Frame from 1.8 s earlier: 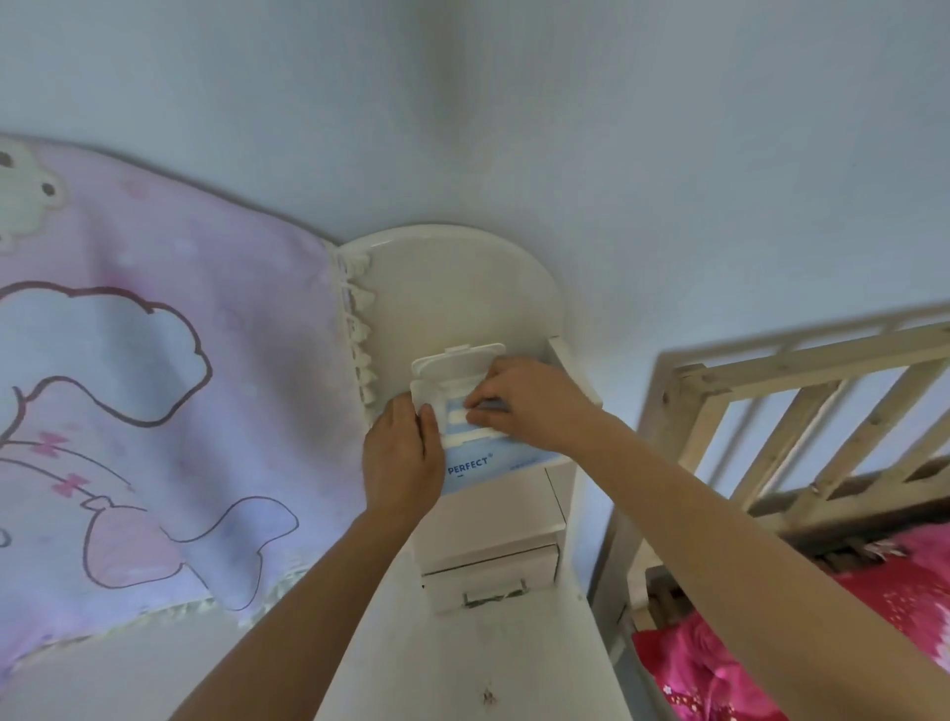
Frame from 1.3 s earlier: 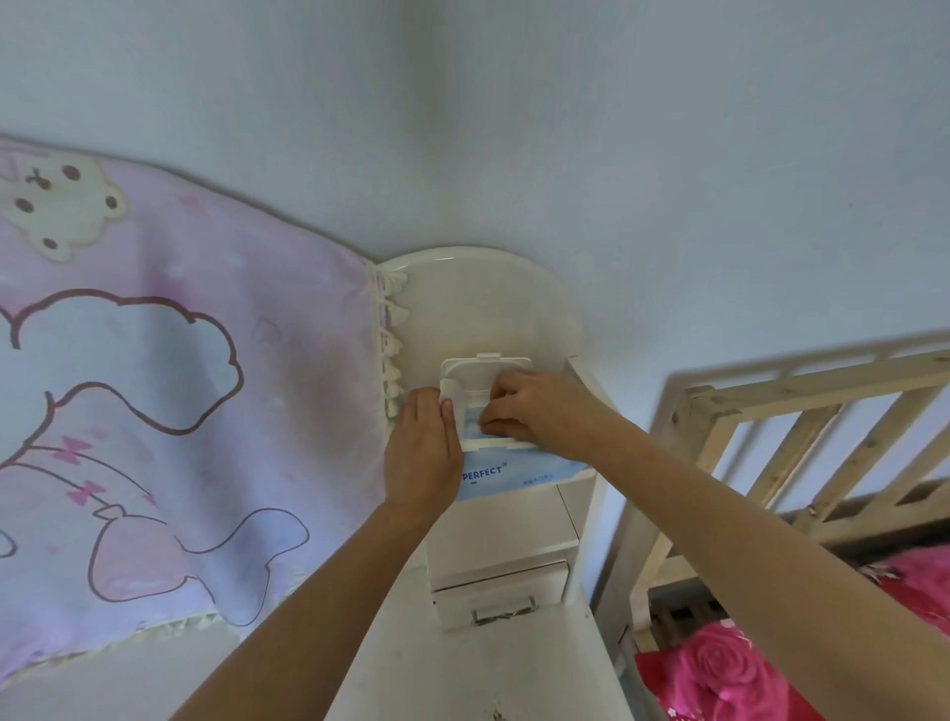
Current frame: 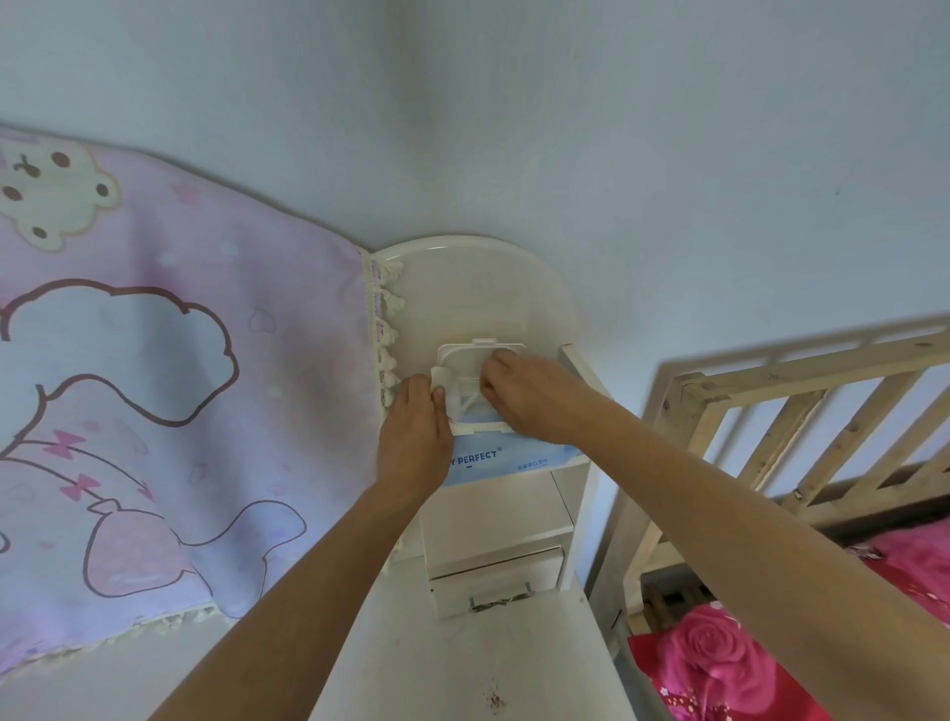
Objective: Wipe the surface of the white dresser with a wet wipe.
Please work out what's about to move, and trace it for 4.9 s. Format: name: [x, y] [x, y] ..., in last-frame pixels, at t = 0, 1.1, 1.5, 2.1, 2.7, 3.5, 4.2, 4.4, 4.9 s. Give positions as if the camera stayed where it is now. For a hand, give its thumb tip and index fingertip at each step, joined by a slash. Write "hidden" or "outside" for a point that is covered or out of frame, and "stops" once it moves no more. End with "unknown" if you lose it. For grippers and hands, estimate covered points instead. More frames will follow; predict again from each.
white wet wipe: [466, 392] [513, 496] [541, 635] [531, 648] [606, 599] [503, 664] [456, 653] [488, 639] [431, 634]
left hand: [435, 386]/[434, 399] [443, 435]/[433, 418] [479, 652]/[452, 579] [489, 640]/[499, 660] [459, 684]/[464, 676] outside/[400, 701] outside/[401, 705] stops
right hand: [490, 385]/[496, 386] [547, 444]/[541, 471] [534, 609]/[548, 633] [552, 601]/[544, 614] [606, 622]/[598, 626] [501, 694]/[504, 656] outside/[455, 681] [529, 666]/[510, 625] [447, 689]/[429, 657]

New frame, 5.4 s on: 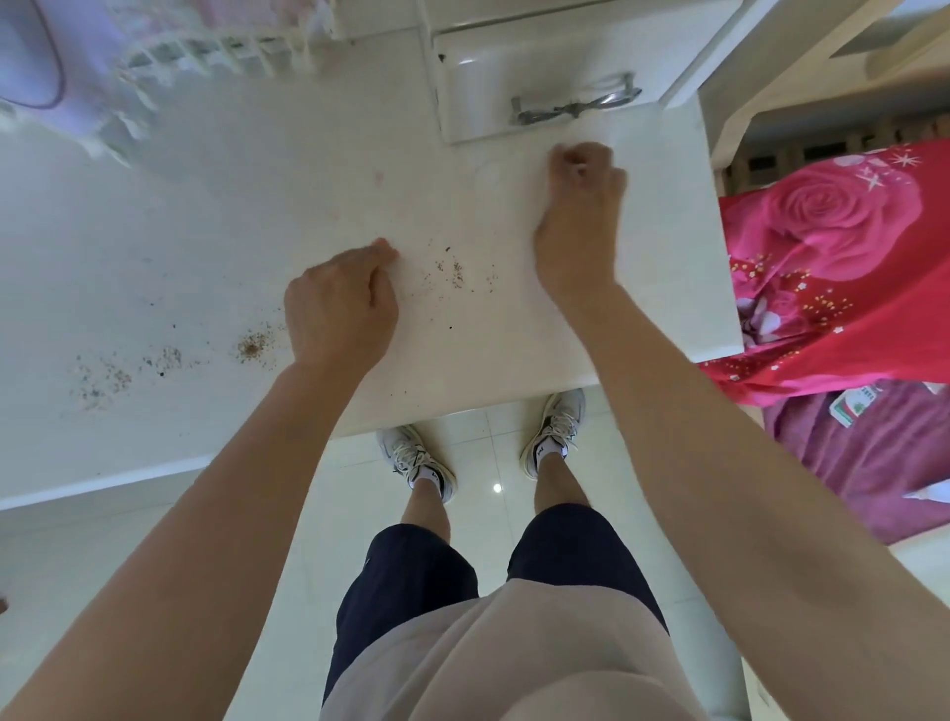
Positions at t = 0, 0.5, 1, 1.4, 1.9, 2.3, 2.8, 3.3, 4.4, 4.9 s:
white wet wipe: [576, 166] [513, 175] [440, 185] [512, 237] [573, 256] [240, 262] [200, 211] hidden [551, 255] [247, 314]
left hand: [370, 265]/[386, 248] [315, 274]/[312, 232] [292, 273]/[313, 224] [301, 281]/[311, 224] [247, 311]/[261, 265] [143, 286]/[154, 231] [77, 269]/[84, 232] [77, 268]/[86, 226] [22, 363]/[23, 328] [36, 381]/[18, 332]
right hand: [577, 217]/[562, 163] [662, 237]/[661, 179] [505, 256]/[470, 188] [519, 330]/[513, 263] [576, 326]/[590, 266] [307, 303]/[275, 250] [233, 261]/[209, 221] [289, 118]/[287, 66] [564, 276]/[579, 228] [270, 386]/[251, 337]

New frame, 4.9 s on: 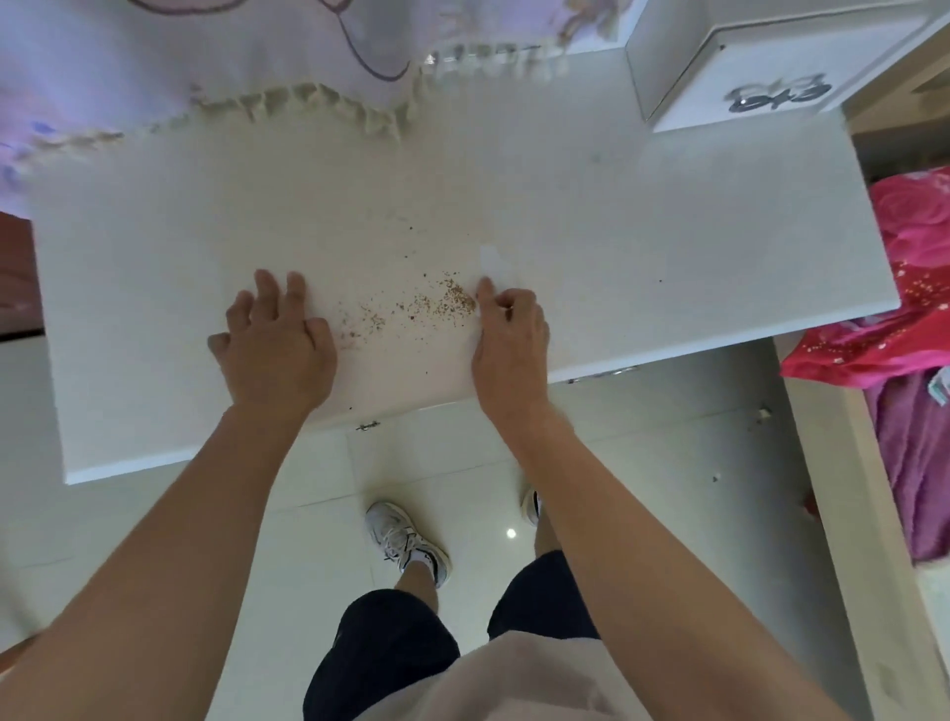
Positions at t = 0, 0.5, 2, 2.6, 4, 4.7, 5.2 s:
white wet wipe: [491, 265] [569, 286] [472, 108] hidden [282, 265] [321, 208] [440, 181]
left hand: [308, 319]/[288, 277] [199, 333]/[190, 284] [216, 326]/[192, 271] [217, 325]/[188, 271] [132, 361]/[92, 319] [137, 364]/[100, 321] [143, 364]/[101, 322]
right hand: [500, 332]/[491, 286] [559, 351]/[577, 294] [479, 175]/[483, 120] [354, 139]/[326, 99] [266, 328]/[274, 284] [344, 276]/[341, 229] [431, 239]/[434, 191]

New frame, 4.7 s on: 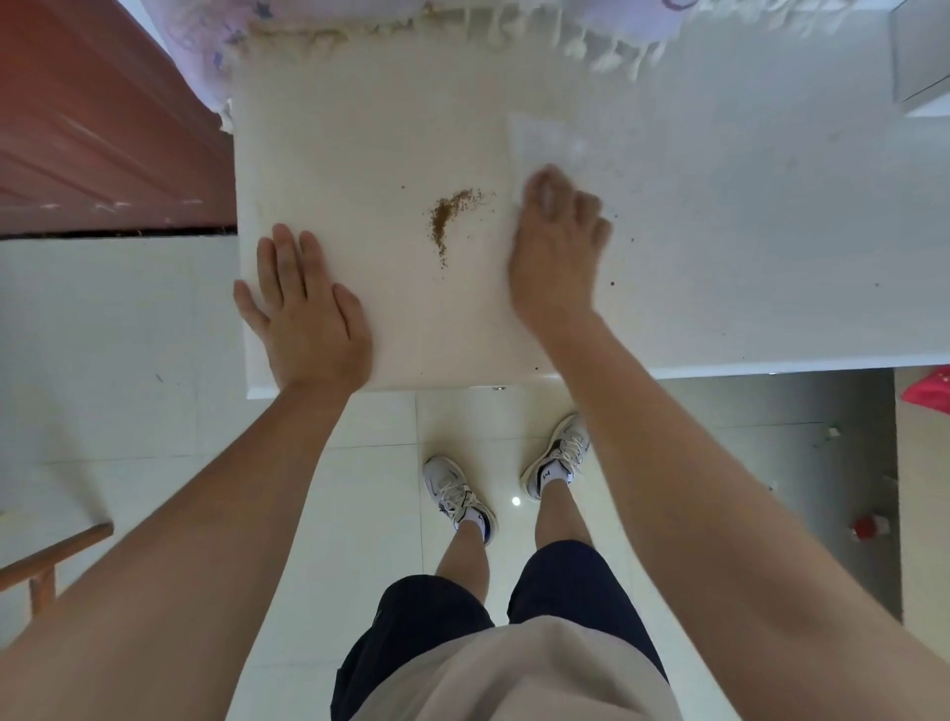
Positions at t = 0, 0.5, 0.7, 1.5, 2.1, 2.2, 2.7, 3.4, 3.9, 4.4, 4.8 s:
white wet wipe: [540, 149] [671, 138] [484, 146] [382, 181] [503, 152] [451, 177] [459, 181] [456, 189] [359, 219] [555, 299] [309, 239]
left hand: [333, 288]/[297, 237] [336, 289]/[297, 238] [338, 288]/[302, 238] [337, 285]/[300, 237] [336, 290]/[299, 240] [326, 296]/[281, 246] [261, 343]/[243, 289] [261, 346]/[240, 289] [262, 351]/[243, 291] [262, 345]/[245, 292] [208, 372]/[236, 338]
right hand: [545, 228]/[550, 176] [642, 202]/[653, 148] [497, 229]/[477, 177] [432, 200]/[394, 203] [535, 230]/[509, 166] [484, 254]/[459, 191] [486, 192]/[481, 136] [481, 227]/[474, 177] [399, 281]/[374, 229] [510, 347]/[541, 308] [304, 293]/[313, 237]

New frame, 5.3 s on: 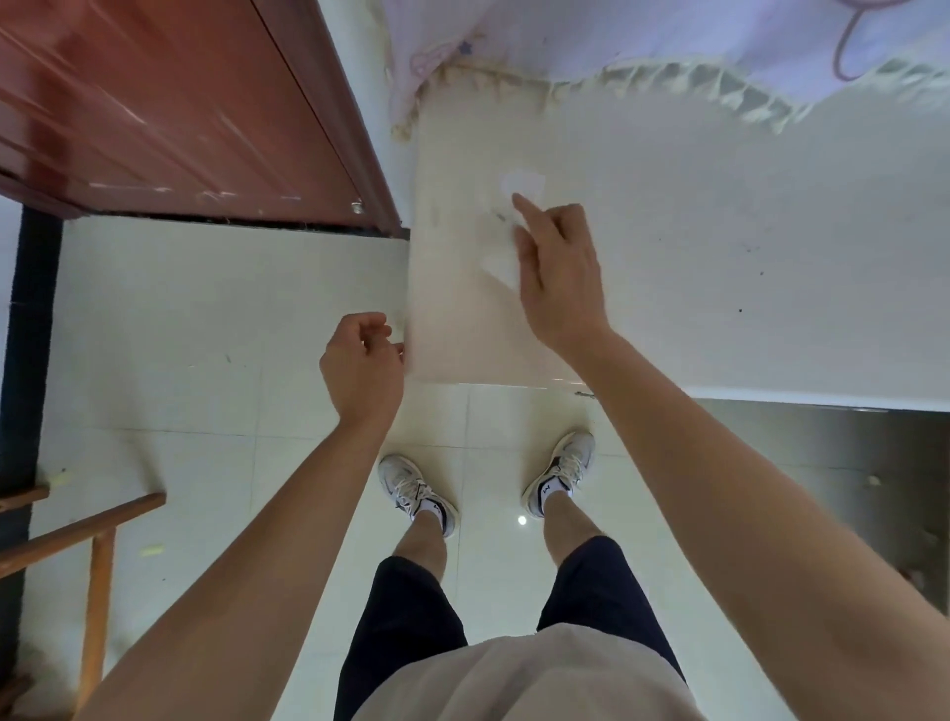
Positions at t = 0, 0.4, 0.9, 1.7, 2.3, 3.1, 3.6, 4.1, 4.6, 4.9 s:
white wet wipe: [509, 223] [548, 208] [693, 192] [791, 256] [406, 314] outside hidden hidden hidden hidden
left hand: [367, 338]/[387, 321] [378, 343]/[405, 325] [411, 290]/[413, 295] [399, 327]/[419, 335] [351, 316]/[394, 342] unknown
right hand: [529, 233]/[527, 197] [544, 238]/[566, 199] [687, 212]/[722, 180] [786, 290]/[837, 243] [434, 385]/[420, 324] outside unknown

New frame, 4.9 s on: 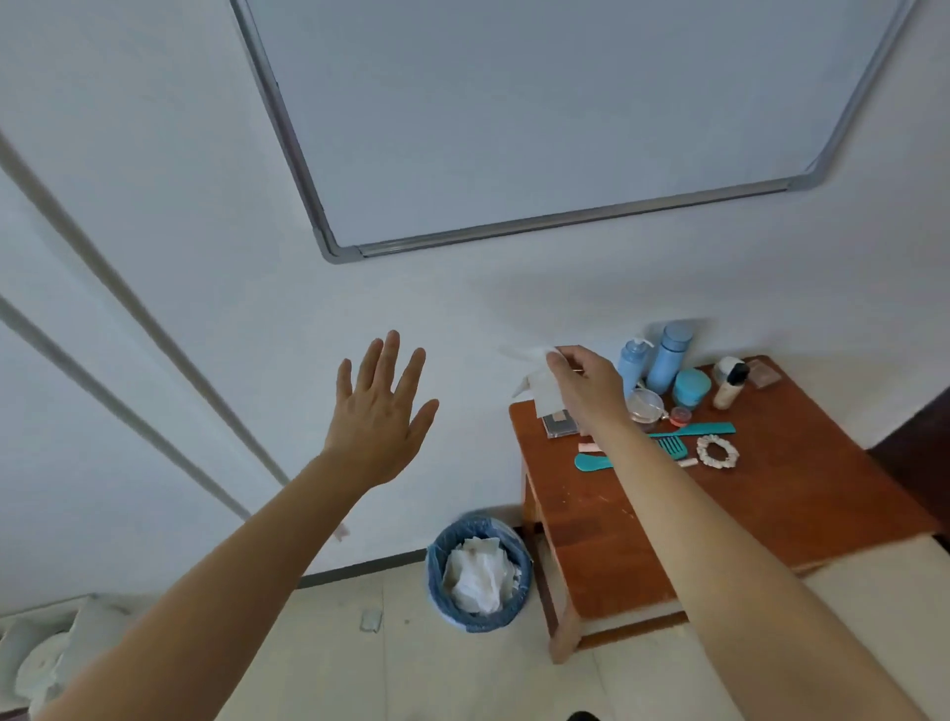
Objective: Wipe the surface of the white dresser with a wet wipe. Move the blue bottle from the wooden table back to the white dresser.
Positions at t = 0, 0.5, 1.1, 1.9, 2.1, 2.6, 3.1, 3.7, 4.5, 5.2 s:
white wet wipe: [540, 381] [477, 462] [474, 512] [479, 572] [479, 572] [479, 572] [479, 572] hidden hidden hidden
blue pump bottle: [632, 364] [632, 364] [632, 364] [632, 364] [632, 364] [632, 364] [632, 364] [632, 364] [632, 353] outside
blue bottle with round cap: [668, 357] [668, 357] [668, 357] [668, 357] [668, 357] [668, 357] [668, 357] [668, 357] [665, 352] outside
left hand: [433, 399]/[414, 347] [409, 462]/[404, 433] [449, 620]/[449, 594] [438, 543]/[430, 514] [433, 509]/[426, 478] [535, 402]/[528, 350] [705, 437]/[699, 370] [670, 372]/[628, 346] [651, 358]/[628, 340] outside
right hand: [553, 352]/[547, 353] [485, 442]/[484, 445] [484, 524]/[484, 517] [492, 536]/[505, 514] [478, 513]/[491, 488] [651, 434]/[691, 382] [873, 453]/[948, 383] [746, 353]/[748, 308] [678, 347]/[683, 324] outside

